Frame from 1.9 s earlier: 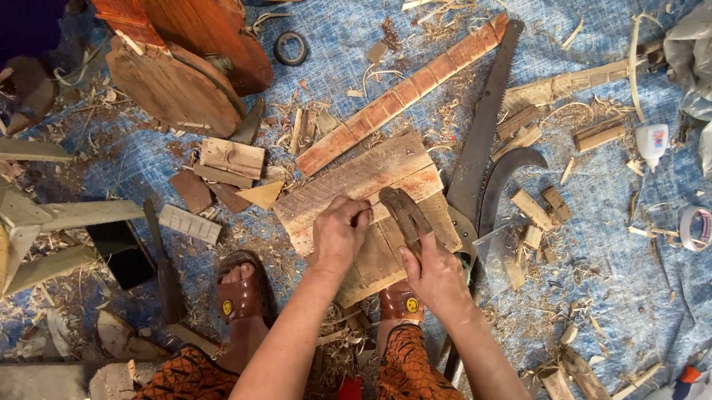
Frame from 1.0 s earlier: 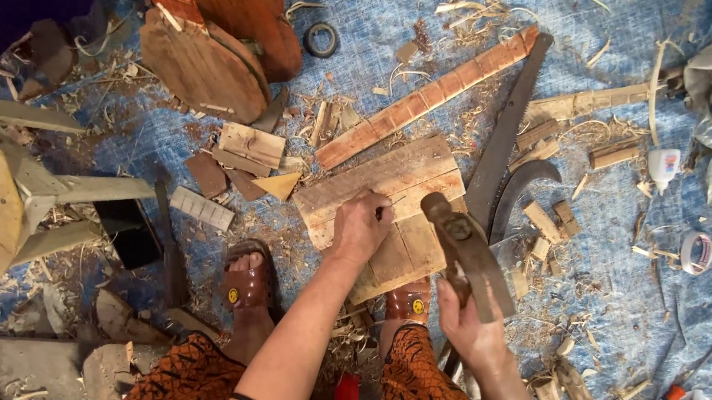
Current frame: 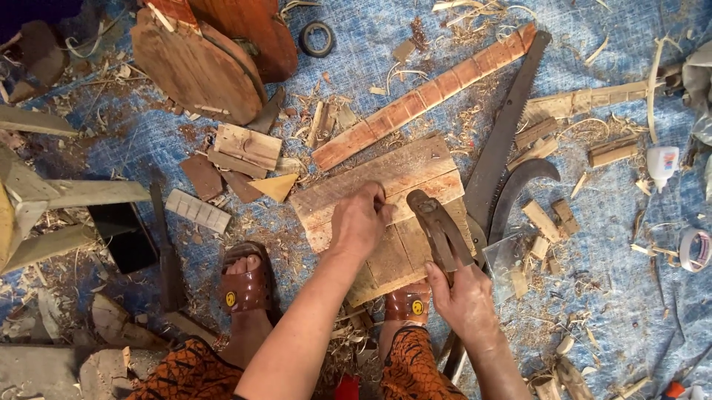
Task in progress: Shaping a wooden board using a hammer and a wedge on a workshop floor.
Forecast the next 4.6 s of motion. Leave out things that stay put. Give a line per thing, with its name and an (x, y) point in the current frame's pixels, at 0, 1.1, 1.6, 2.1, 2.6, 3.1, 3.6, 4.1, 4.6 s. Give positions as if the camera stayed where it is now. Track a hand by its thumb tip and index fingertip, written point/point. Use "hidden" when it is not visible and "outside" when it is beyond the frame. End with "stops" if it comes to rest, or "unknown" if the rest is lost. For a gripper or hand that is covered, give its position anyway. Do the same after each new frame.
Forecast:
claw hammer with wooden handle: (442, 236) (457, 246) (442, 241) (438, 239) (435, 242) (443, 245) (443, 238) (430, 230) (426, 228)
left hand: (389, 207)/(383, 210) (388, 213)/(389, 208) (386, 210)/(390, 211) (381, 210)/(384, 208) (382, 210)/(389, 204) (387, 210)/(393, 210) (370, 224)/(378, 188) (386, 215)/(389, 218) (385, 221)/(388, 215)
right hand: (430, 263)/(444, 266) (438, 276)/(443, 279) (427, 273)/(433, 271) (426, 262)/(432, 240) (421, 271)/(439, 268) (425, 279)/(437, 287) (423, 273)/(438, 283) (425, 257)/(433, 237) (416, 261)/(433, 247)

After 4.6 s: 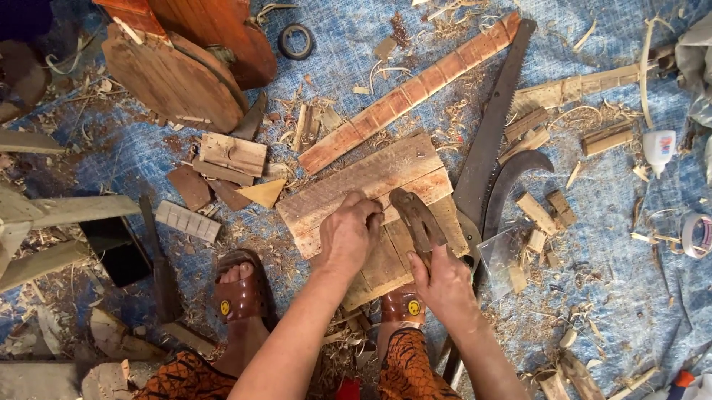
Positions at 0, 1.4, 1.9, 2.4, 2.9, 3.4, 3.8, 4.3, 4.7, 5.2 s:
claw hammer with wooden handle: (419, 226) (466, 263) (494, 280) (522, 298) (469, 225) (462, 229) (457, 234) (454, 226) stops
small metal nail: (385, 207) hidden hidden (411, 185) stops
left hand: (377, 221)/(380, 215) (366, 242)/(377, 233) (156, 274)/(152, 256) (231, 273)/(226, 267) (232, 267)/(222, 255) (229, 263)/(223, 260) (229, 263)/(226, 253) (222, 257)/(222, 244) (224, 245)/(223, 248) (219, 243)/(219, 256)
right hand: (411, 259)/(428, 244) (449, 294)/(464, 276) unknown

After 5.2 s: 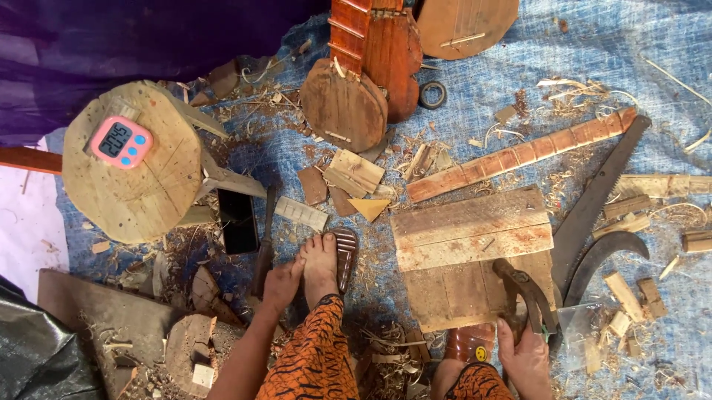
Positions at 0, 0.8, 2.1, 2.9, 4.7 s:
claw hammer with wooden handle: (524, 296) (506, 293) (506, 299) (514, 283) (453, 263)
left hand: (302, 262)/(295, 275) (311, 261)/(304, 255) (480, 253)/(478, 251) (476, 254)/(482, 256) (463, 228)/(474, 217)
right hand: (502, 325)/(528, 309) (489, 316)/(502, 322) (496, 323)/(513, 302) (508, 313)/(520, 293) (458, 280)/(482, 263)

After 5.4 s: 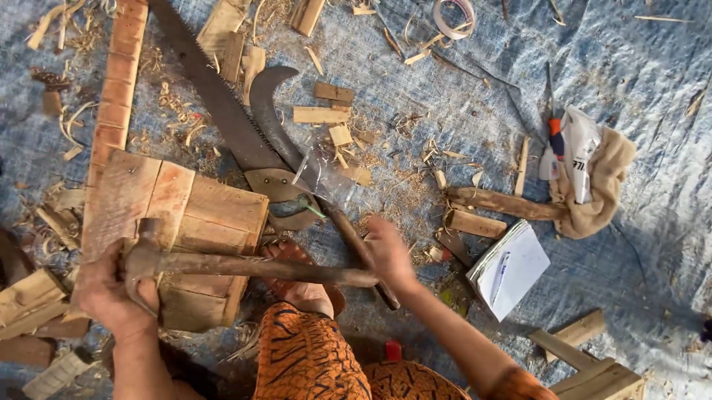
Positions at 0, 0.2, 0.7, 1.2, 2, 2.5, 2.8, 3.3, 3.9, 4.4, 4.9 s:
claw hammer with wooden handle: (211, 264) (208, 262) (202, 263) (201, 262) (186, 269) (177, 257) (201, 253) (158, 268) (169, 258) (135, 257) (138, 255)
white notebook with pen: (508, 270) (505, 263) (500, 256) (492, 262) stops
left hand: (144, 244)/(118, 239) (122, 242)/(111, 241) (106, 247)/(106, 239) (117, 248)/(107, 238) (142, 248)/(122, 243) (131, 253)/(123, 244) (134, 267)/(120, 263) (130, 277)/(116, 274) (126, 272)/(131, 267) (99, 267)/(111, 286) (125, 236)/(126, 233)
right hand: (373, 233)/(369, 222) (496, 277)/(508, 258) (481, 284)/(496, 276) (380, 259)/(384, 251) (213, 276)/(189, 250) (209, 275)/(199, 238) (229, 288)/(226, 258) (193, 285)/(178, 247) (199, 278)/(192, 241) (179, 279)/(167, 252) (168, 269)/(145, 243)

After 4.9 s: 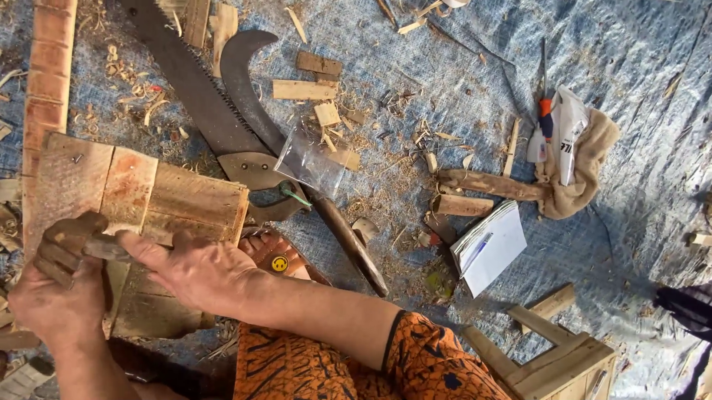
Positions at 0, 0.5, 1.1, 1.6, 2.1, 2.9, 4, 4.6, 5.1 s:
claw hammer with wooden handle: (109, 247) (107, 246) (138, 256) (144, 245) (209, 222) (189, 246) (175, 243) (176, 227) (265, 165)
small metal nail: hidden hidden hidden hidden hidden (99, 261) (76, 276) hidden hidden
left hand: (92, 228)/(92, 225) (82, 242)/(84, 249) (98, 266)/(97, 258) (85, 273)/(83, 263) (67, 270)/(81, 256) (102, 264)/(100, 262) (74, 279)/(85, 281) (82, 281)/(84, 282) (129, 273)/(134, 262)
right hand: (145, 260)/(116, 234) (158, 256)/(115, 248) (168, 298)/(165, 259) (173, 277)/(154, 232) (220, 270)/(201, 220) (211, 282)/(210, 257) (190, 278)/(182, 230) (192, 265)/(183, 225) (256, 231)/(239, 190)

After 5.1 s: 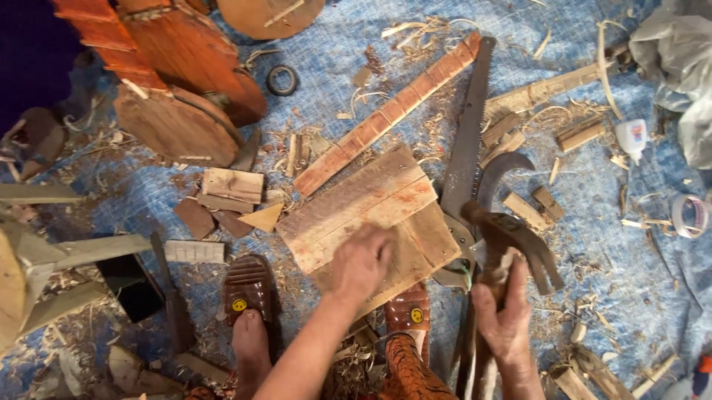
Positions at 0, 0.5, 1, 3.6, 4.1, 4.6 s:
claw hammer with wooden handle: (503, 250) (451, 276) (422, 249) (298, 366) stops
round log slab: hidden hidden hidden (218, 367) outside (146, 368)
small pale square wood block: hidden hidden hidden (236, 385) (217, 391) outside
left hand: (385, 244)/(393, 241) (405, 261)/(401, 257) (407, 300)/(422, 253) (218, 386)/(197, 395) outside outside/(140, 385)
right hand: (476, 287)/(498, 255) (441, 304)/(454, 277) (412, 302)/(408, 295) unknown

